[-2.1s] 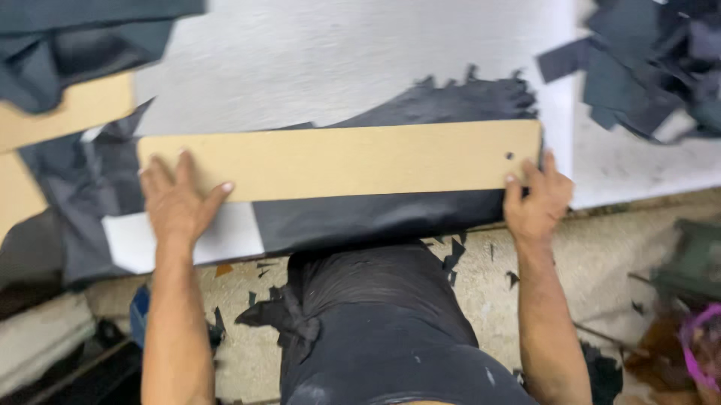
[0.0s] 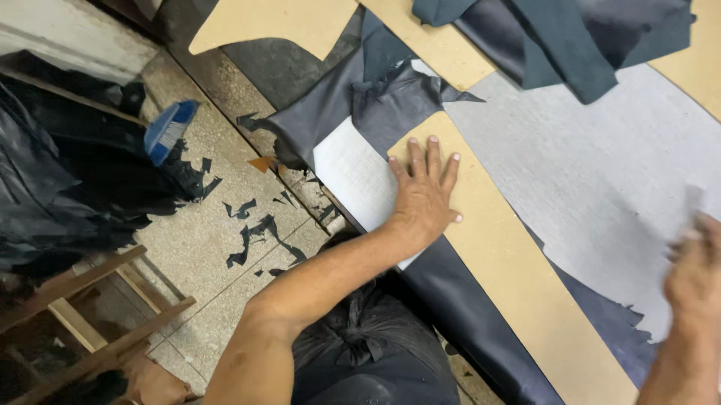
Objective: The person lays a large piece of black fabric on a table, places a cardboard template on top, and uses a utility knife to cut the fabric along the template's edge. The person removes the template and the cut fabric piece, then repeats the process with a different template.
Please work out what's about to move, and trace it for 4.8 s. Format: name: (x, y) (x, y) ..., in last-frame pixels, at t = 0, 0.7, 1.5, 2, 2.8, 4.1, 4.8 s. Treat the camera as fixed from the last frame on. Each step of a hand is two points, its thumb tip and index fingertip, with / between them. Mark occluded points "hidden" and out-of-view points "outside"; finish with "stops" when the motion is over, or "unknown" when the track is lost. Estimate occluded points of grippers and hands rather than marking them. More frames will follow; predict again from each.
metal utility knife: hidden (488, 119) (521, 252) (556, 304) outside outside outside
left hand: (459, 216)/(454, 153) (467, 238)/(460, 183) (449, 234)/(431, 150) (518, 361)/(545, 324) outside outside outside/(617, 401)

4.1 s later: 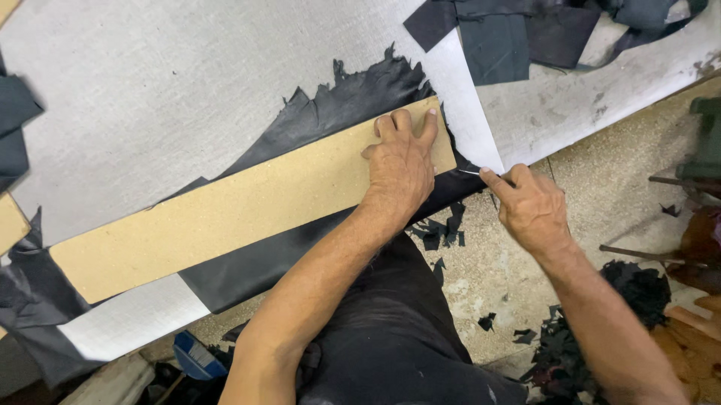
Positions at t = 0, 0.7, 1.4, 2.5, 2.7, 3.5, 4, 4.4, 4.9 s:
metal utility knife: (475, 173) (467, 132) (471, 165) (228, 253) (200, 260) (122, 287) (181, 269) (225, 255) (279, 238)
left hand: (433, 168)/(427, 111) (427, 163)/(419, 106) (419, 161)/(413, 101) (170, 220)/(183, 207) (170, 221)/(181, 205) (120, 236)/(145, 211) (117, 248)/(141, 216) (228, 205)/(259, 178) (207, 216)/(250, 182)
right hand: (497, 186)/(482, 174) (503, 150)/(478, 126) (476, 176)/(479, 159) (251, 253)/(234, 250) (222, 261)/(205, 256) (155, 290)/(127, 281) (210, 268)/(188, 266) (238, 257)/(217, 252) (220, 268)/(205, 256)

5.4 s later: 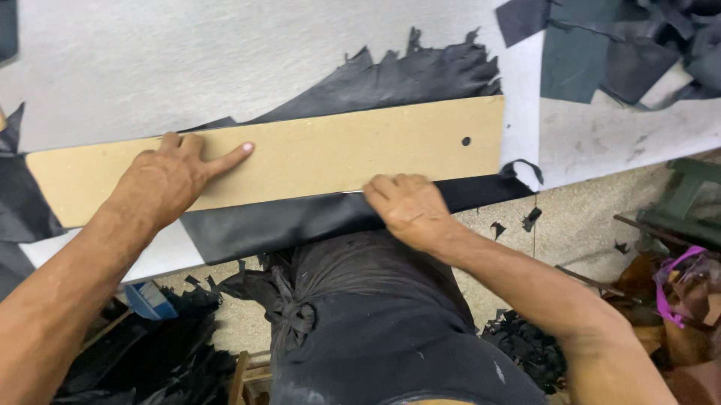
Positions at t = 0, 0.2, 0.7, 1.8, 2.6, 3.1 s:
long cardboard template: (287, 159) (287, 159) (287, 159) (287, 159) (302, 155) (303, 141)
metal utility knife: (356, 192) (515, 172) (500, 178) (503, 174) (493, 175) (500, 164)
left hand: (174, 172)/(249, 152) (170, 177)/(249, 151) (159, 202)/(122, 171) (449, 187)/(476, 161) (205, 164)/(191, 134) (127, 189)/(94, 168)
right hand: (385, 206)/(370, 189) (546, 177)/(524, 164) (492, 176)/(503, 153) (533, 175)/(516, 170) (484, 175)/(498, 151) (492, 165)/(505, 148)

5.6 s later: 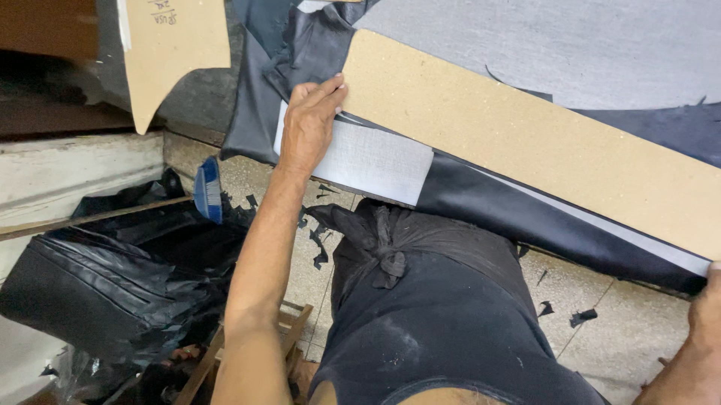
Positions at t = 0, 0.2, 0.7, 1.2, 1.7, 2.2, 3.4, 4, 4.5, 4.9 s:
long cardboard template: (535, 144) (535, 145) (557, 148) (533, 148) (531, 147) (531, 147) (531, 147) (504, 13) (580, 3) (580, 3)
metal utility knife: hidden hidden outside outside (405, 138) (354, 119) outside (717, 241) (682, 201) (644, 157)
cut black leather strip: hidden hidden hidden hidden hidden hidden hidden (502, 162) (604, 168) (524, 134)
left hand: (335, 108)/(345, 87) (335, 108)/(344, 87) (327, 109)/(340, 94) (322, 110)/(334, 95) (401, 74)/(403, 60) (371, 84)/(429, 81) (524, 160)/(594, 173) (620, 62)/(660, 8) (432, 152)/(434, 129) (495, 127)/(448, 112)

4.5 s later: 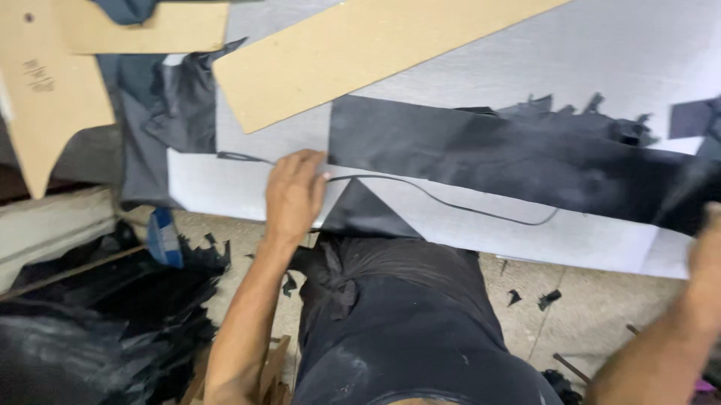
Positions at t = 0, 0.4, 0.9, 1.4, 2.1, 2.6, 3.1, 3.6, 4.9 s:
long cardboard template: (400, 36) (400, 36) (400, 36) (400, 36) (400, 36) (502, 49) outside hidden hidden
metal utility knife: (553, 183) (499, 152) (522, 185) outside outside (459, 160) hidden hidden (489, 201)
large black leather sheet: (363, 211) (363, 211) (363, 211) (363, 211) (363, 211) (363, 211) (363, 211) (363, 211) (339, 205)
cut black leather strip: (513, 160) (421, 142) (425, 164) outside outside outside outside hidden hidden
jagged black leather offcut: (575, 121) (575, 121) (575, 121) (575, 121) (575, 121) (575, 121) (534, 133) (503, 142) hidden
left hand: (326, 172)/(323, 152) (377, 142)/(336, 134) (369, 151)/(350, 137) outside (360, 39)/outside (401, 68)/(392, 47) (678, 151)/outside (452, 95)/(445, 86) (205, 128)/(188, 105)
right hand: (676, 209)/(690, 218) (481, 154)/(506, 129) (507, 185)/(515, 182) outside outside (450, 165)/(457, 129) outside (718, 180)/outside (474, 201)/(489, 191)

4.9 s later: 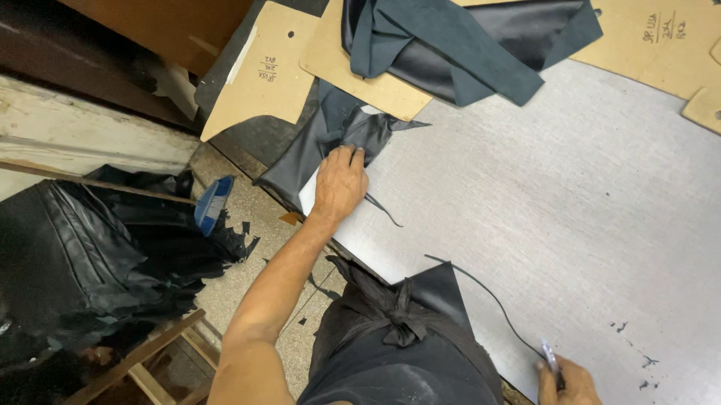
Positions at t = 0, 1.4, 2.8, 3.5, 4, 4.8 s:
metal utility knife: (551, 360) (585, 363) hidden hidden hidden outside
large black leather sheet: (434, 290) (431, 296) (506, 400) (549, 385) (585, 282) (530, 257)
left hand: (361, 169)/(362, 148) (335, 259)/(330, 260) (407, 323)/(420, 318) (292, 204)/(306, 197) (486, 102)/(544, 49) (338, 162)/(341, 152)
right hand: (537, 352)/(554, 350) (561, 346)/(570, 343) outside outside outside outside

